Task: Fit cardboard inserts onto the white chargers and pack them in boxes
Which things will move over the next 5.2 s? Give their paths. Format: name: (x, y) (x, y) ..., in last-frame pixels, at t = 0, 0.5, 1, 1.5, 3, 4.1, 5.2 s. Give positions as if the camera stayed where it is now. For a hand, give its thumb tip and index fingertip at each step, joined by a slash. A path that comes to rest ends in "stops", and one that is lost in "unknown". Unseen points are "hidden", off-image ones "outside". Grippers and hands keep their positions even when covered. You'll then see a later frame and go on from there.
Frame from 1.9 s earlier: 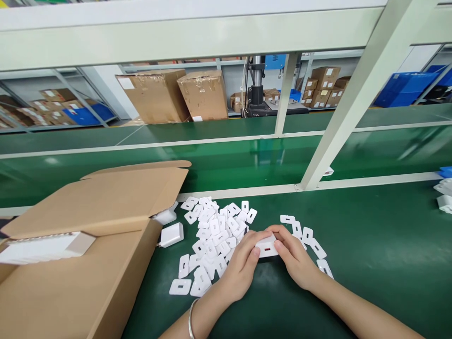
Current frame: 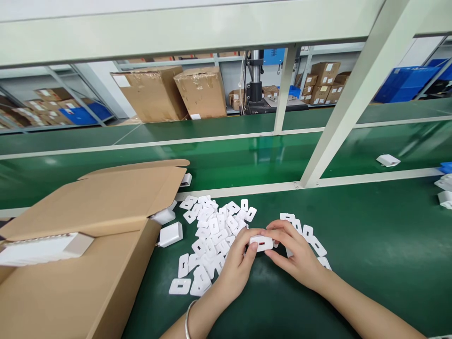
white charger: (261, 245) (246, 231) (236, 227) (247, 233) (252, 239) (256, 242) (256, 242)
white charger: (186, 179) (186, 179) (186, 179) (186, 179) (266, 182) (262, 219) (262, 219)
white slotted insert: (261, 243) (270, 230) (282, 234) stops
white slotted insert: hidden (270, 239) (270, 239) (272, 230) (256, 240) (256, 247) (257, 251)
left hand: (256, 239)/(266, 234) (237, 231)/(246, 221) (225, 227)/(235, 217) (234, 232)/(249, 224) (249, 236)/(258, 228) (246, 239)/(262, 236) (252, 252)/(264, 241)
right hand: (268, 248)/(259, 234) (277, 231)/(272, 233) (269, 242)/(267, 231) (273, 236)/(273, 232) (268, 185)/(266, 176) (257, 244)/(256, 236) (259, 251)/(255, 233)

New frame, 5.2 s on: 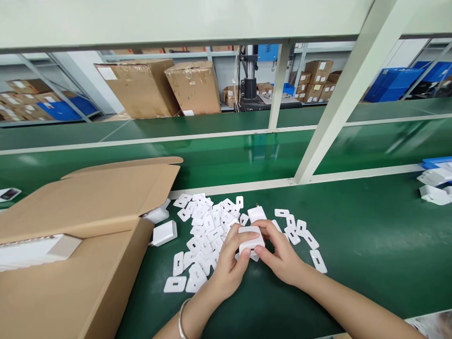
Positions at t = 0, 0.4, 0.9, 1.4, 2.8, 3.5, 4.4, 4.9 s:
white charger: (251, 237) (252, 238) (254, 239) (251, 240) (252, 241) (218, 222) (62, 237) (79, 244)
white slotted insert: (252, 246) (254, 247) (257, 250) (253, 250) (251, 255) (212, 224) hidden hidden
left hand: (248, 247)/(259, 236) (247, 245)/(261, 238) (249, 251)/(261, 235) (249, 247)/(260, 236) (233, 245)/(242, 218) (226, 223)/(211, 212) (78, 238)/(48, 237) (168, 193)/(164, 183)
right hand: (254, 246)/(250, 229) (251, 248)/(251, 235) (251, 246)/(252, 229) (258, 242)/(252, 231) (256, 258)/(254, 226) (266, 210)/(270, 201) (281, 205)/(275, 196) (278, 205)/(273, 198)

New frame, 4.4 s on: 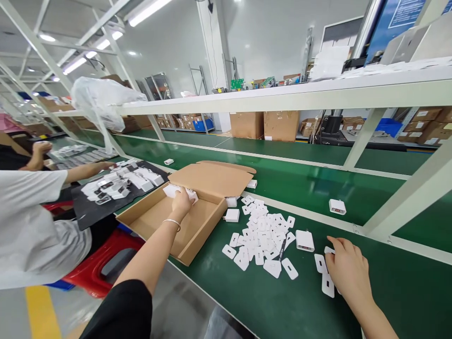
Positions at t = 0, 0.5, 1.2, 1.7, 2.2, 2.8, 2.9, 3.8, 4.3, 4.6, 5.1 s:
white charger: (252, 184) (252, 184) (285, 196) (306, 268) (294, 259) (296, 256) (295, 256) (298, 255) (300, 257) stops
white slotted insert: (329, 250) (329, 250) (329, 250) (337, 250) (322, 246) (306, 253) (305, 255) (306, 255) stops
left hand: (194, 199)/(186, 193) (242, 193)/(242, 186) (293, 200)/(291, 194) (309, 267)/(319, 260) (293, 249)/(301, 256) (299, 255)/(306, 250) (298, 256)/(306, 249) (294, 254)/(306, 251) (294, 252)/(308, 252) (297, 254)/(311, 255) (296, 250)/(309, 253)
right hand: (333, 249)/(328, 237) (330, 248)/(325, 239) (337, 261)/(327, 253) (340, 258)/(330, 255) (314, 247)/(312, 246) (301, 253)/(303, 242) (303, 251)/(296, 246) (303, 253)/(298, 251) (302, 257)/(299, 253) (309, 255)/(301, 254) (299, 255)/(298, 254)

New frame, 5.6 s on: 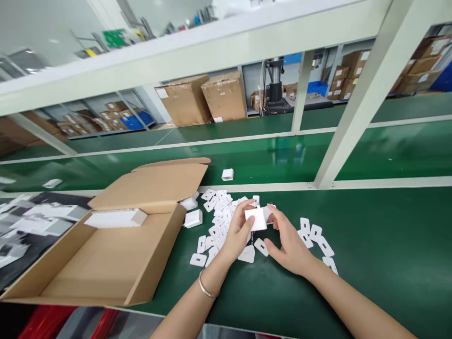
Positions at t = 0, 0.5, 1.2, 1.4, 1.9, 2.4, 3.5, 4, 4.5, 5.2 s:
white charger: (268, 214) (268, 214) (268, 214) (268, 214) (253, 205) (240, 206) (250, 216) (265, 228) (264, 235) (266, 228)
white charger: (256, 219) (141, 215) (146, 214) stops
white charger: (227, 174) (227, 174) (227, 174) (227, 174) (288, 170) (270, 185) (277, 197) stops
white slotted insert: (289, 225) (289, 225) (289, 225) (289, 225) (289, 225) (289, 225) (289, 216) (267, 226) (264, 237) (266, 234)
left hand: (254, 214)/(253, 201) (147, 217)/(138, 211) (202, 199)/(198, 191) (263, 223)/(264, 203) (246, 203)/(256, 197) (225, 202)/(243, 198) (236, 210)/(254, 210) (258, 224)/(269, 224) (260, 230)/(272, 228) (263, 232)/(274, 225)
right hand: (268, 234)/(265, 207) (285, 219)/(284, 216) (287, 219)/(291, 219) (292, 222)/(293, 221) (284, 190)/(287, 179) (281, 193)/(280, 186) (293, 219)/(294, 217) (272, 233)/(267, 223) (269, 233)/(266, 222) (270, 229)/(264, 219)

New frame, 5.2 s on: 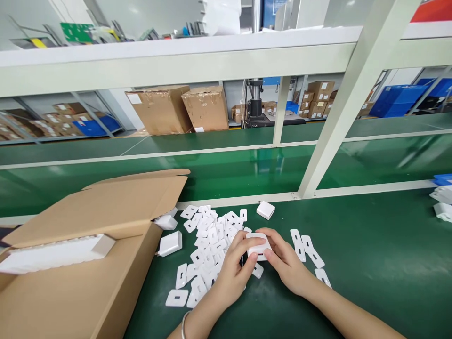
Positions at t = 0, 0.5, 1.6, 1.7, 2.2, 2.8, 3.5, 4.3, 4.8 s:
white charger: (258, 246) (259, 250) (260, 248) (259, 248) (259, 249) (260, 247) (256, 244) (108, 229) (106, 239)
white slotted insert: (260, 254) (259, 256) (258, 256) (260, 255) (260, 254) (261, 255) (257, 256) (100, 230) hidden
white slotted insert: (296, 237) (296, 237) (296, 237) (296, 237) (296, 237) (296, 237) (296, 237) (296, 237) (284, 235)
left hand: (255, 251)/(266, 242) (252, 247)/(264, 244) (251, 249)/(266, 241) (251, 249)/(266, 240) (253, 249)/(266, 241) (259, 254)/(267, 243) (249, 241)/(251, 220) (116, 231)/(100, 225) (115, 243)/(102, 236)
right hand: (263, 247)/(255, 236) (264, 249)/(256, 245) (261, 251)/(258, 243) (264, 248)/(258, 242) (264, 245)/(258, 243) (260, 253)/(258, 242) (257, 254)/(259, 229) (290, 227)/(291, 230) (282, 227)/(283, 228)

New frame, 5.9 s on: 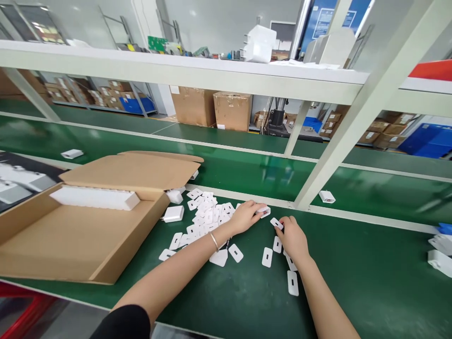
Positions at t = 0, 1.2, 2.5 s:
white charger: (263, 212) (243, 235) (232, 219)
white charger: (194, 175) (194, 175) (263, 184)
white slotted insert: (276, 223) (237, 233) (222, 215)
left hand: (262, 212)/(266, 206) (241, 233)/(252, 228) (228, 214)/(241, 214)
right hand: (278, 225)/(279, 225) (251, 230)/(245, 227) (257, 189)/(261, 186)

